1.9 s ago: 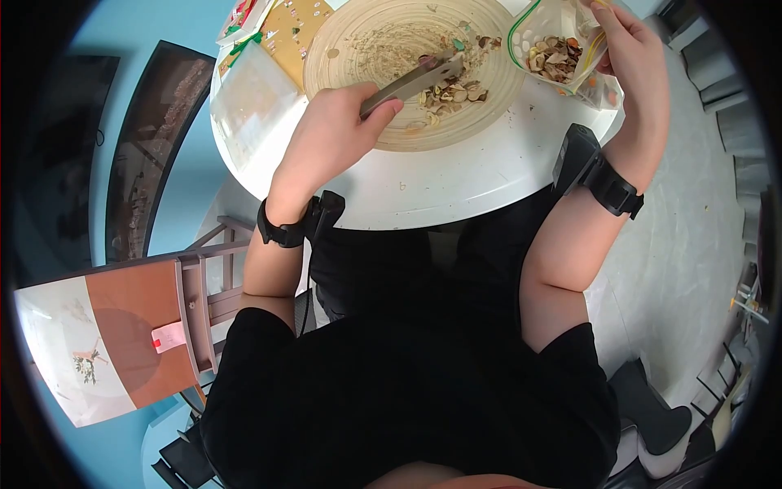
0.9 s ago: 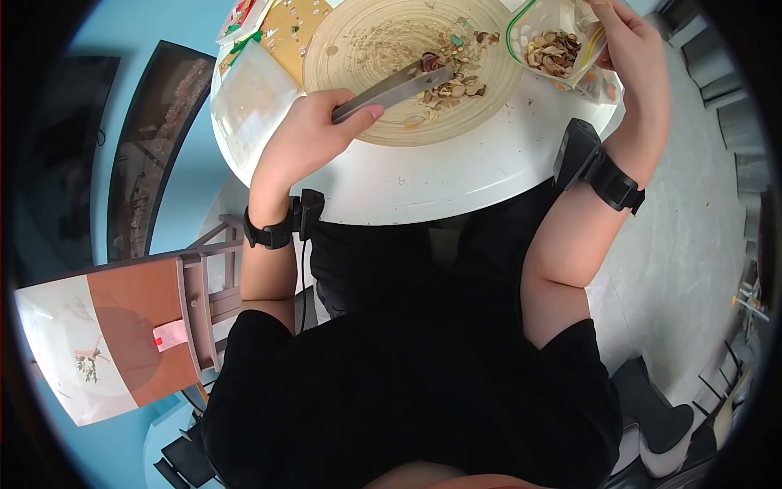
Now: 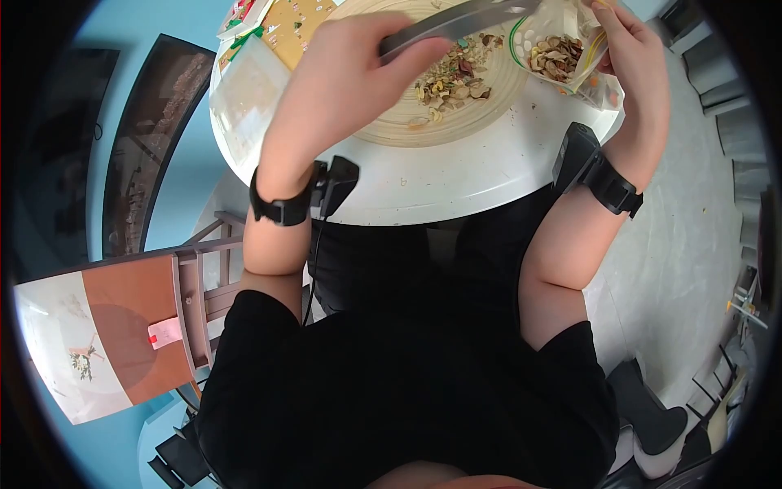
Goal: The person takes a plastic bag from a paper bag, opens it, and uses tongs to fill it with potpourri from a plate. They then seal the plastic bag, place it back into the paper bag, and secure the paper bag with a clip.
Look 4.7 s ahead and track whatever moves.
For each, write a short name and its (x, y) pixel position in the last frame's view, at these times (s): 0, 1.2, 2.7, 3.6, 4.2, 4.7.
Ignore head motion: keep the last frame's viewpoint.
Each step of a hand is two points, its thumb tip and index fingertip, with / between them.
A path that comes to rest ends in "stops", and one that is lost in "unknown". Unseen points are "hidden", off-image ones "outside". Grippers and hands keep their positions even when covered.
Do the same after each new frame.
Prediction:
metal tongs: (457, 21) (413, 70) (400, 54) (422, 104) (414, 108) (429, 57)
left hand: (444, 52)/(405, 60) (399, 92)/(377, 98) (389, 76)/(364, 91) (403, 125)/(379, 127) (399, 128)/(374, 135) (413, 91)/(389, 98)

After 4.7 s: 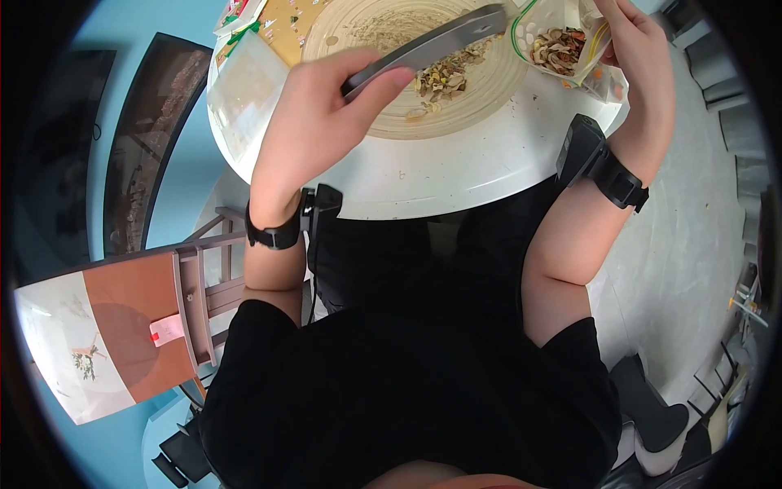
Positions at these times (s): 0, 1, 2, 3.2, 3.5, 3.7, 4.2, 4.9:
metal tongs: (425, 46) (405, 108) (444, 25) (393, 78) (464, 26) (401, 67) (391, 102) (471, 34)
left hand: (408, 81)/(384, 89) (389, 132)/(357, 141) (432, 53)/(397, 68) (381, 102)/(353, 118) (444, 47)/(402, 55) (388, 93)/(357, 109) (378, 122)/(349, 131) (451, 56)/(412, 59)

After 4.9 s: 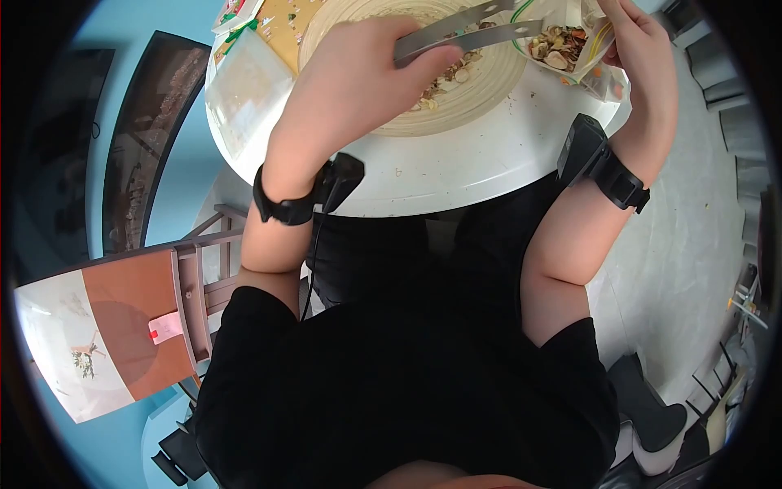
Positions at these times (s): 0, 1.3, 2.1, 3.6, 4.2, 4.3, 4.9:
metal tongs: (467, 31) (434, 38) (447, 40) (428, 39) (491, 34) (476, 40) (397, 75)
left hand: (446, 52)/(408, 56) (419, 69)/(377, 77) (442, 61)/(406, 70) (418, 56)/(386, 65) (474, 59)/(433, 57) (463, 62)/(422, 65) (383, 95)/(349, 113)
right hand: outside outside (623, 1)/(606, 7) (618, 0)/(603, 9) stops

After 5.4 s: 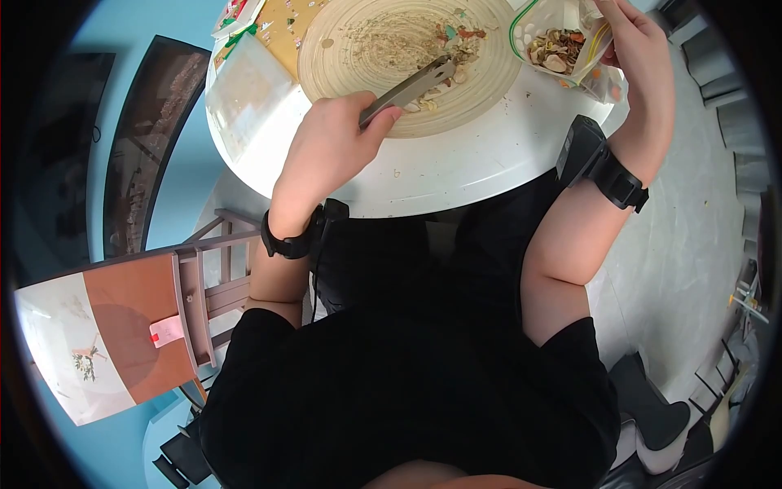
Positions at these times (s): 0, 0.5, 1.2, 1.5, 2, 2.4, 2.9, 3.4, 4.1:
metal tongs: (408, 89) (431, 20) (413, 46) (409, 52) (430, 17) (361, 51) (326, 83) hidden hidden
zip plastic bag with orange dots: (566, 45) (566, 46) (567, 45) (562, 43) (561, 44) (575, 45) (538, 76) (313, 255) (282, 226)
left hand: (394, 112)/(366, 124) (423, 48)/(382, 63) (408, 62)/(372, 73) (400, 67)/(369, 76) (425, 45)/(387, 56) (354, 81)/(328, 88) (303, 115)/(266, 84) (216, 216)/(237, 196) (195, 222)/(217, 210)
right hand: outside/(586, 0) outside/(582, 0) outside/(589, 6) outside outside outside outside (334, 239)/(334, 184) (335, 174)/(365, 119)

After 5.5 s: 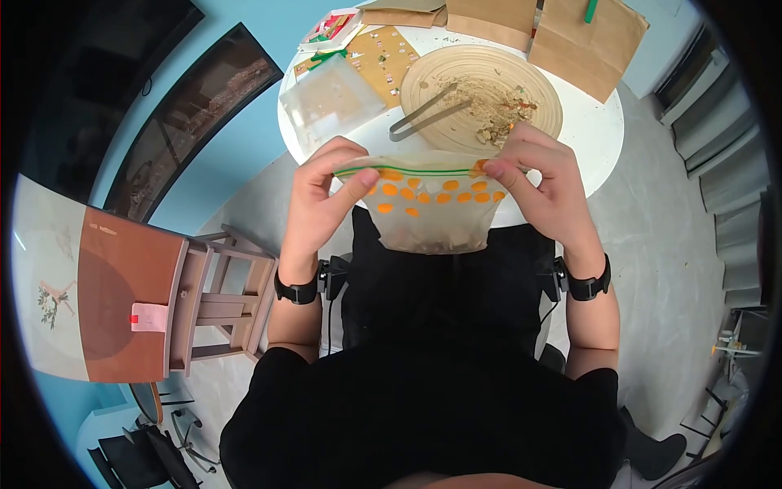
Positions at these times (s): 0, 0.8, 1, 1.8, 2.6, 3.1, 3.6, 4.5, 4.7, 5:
zip plastic bag with orange dots: (430, 203) (436, 240) (432, 242) (389, 244) (369, 240) (375, 194) (479, 142) (510, 134) (503, 140) (519, 207)
brown paper bag with orange trim: (403, 12) (403, 12) (403, 12) (403, 12) (403, 12) (403, 12) (403, 12) outside outside (270, 70)
left hand: (374, 169)/(377, 173) (416, 220)/(412, 212) (407, 226)/(405, 221) (370, 225)/(364, 225) (311, 225)/(307, 235) (294, 189)/(293, 193) (369, 25)/(377, 38) outside (260, 16)/(278, 9) (161, 164)/(178, 164)
right hand: (489, 168)/(490, 171) (455, 222)/(465, 219) (452, 226)/(461, 221) (414, 228)/(426, 221) (427, 221)/(437, 220) (449, 150)/(460, 153) (553, 127)/(557, 138) (579, 108)/(577, 124) (584, 102)/(565, 119) (533, 75)/(526, 119)

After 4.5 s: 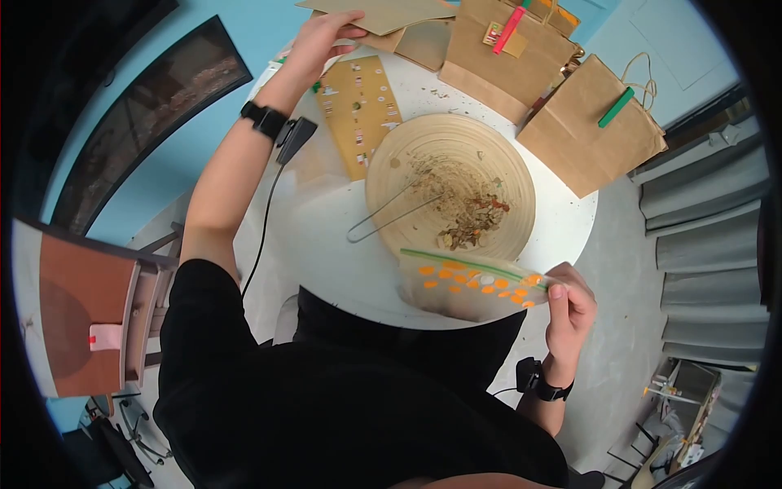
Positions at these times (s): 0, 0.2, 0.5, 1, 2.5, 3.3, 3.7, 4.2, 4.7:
zip plastic bag with orange dots: (470, 286) (462, 294) (451, 402) (379, 439) (394, 470) (262, 390) (317, 385) (248, 325) (251, 338)
brown paper bag with orange trim: (385, 12) (304, 31) (220, 155) (281, 312) (234, 336) (240, 342) (267, 350) (234, 330) (238, 334)
left hand: (349, 16)/(361, 16) (212, 70)/(238, 57) (112, 262)/(130, 272) (194, 314)/(216, 331) (202, 364)/(217, 356) (215, 352)/(231, 355) (231, 355)/(246, 350) (190, 341)/(206, 337) (186, 354)/(199, 342)
right hand: (550, 282)/(541, 289) (557, 282)/(531, 286) (511, 316)/(485, 341) (367, 321)/(334, 331) (431, 477)/(427, 464) (221, 365)/(250, 355) (272, 376)/(264, 352) (308, 325)/(304, 272) (305, 387)/(298, 334)

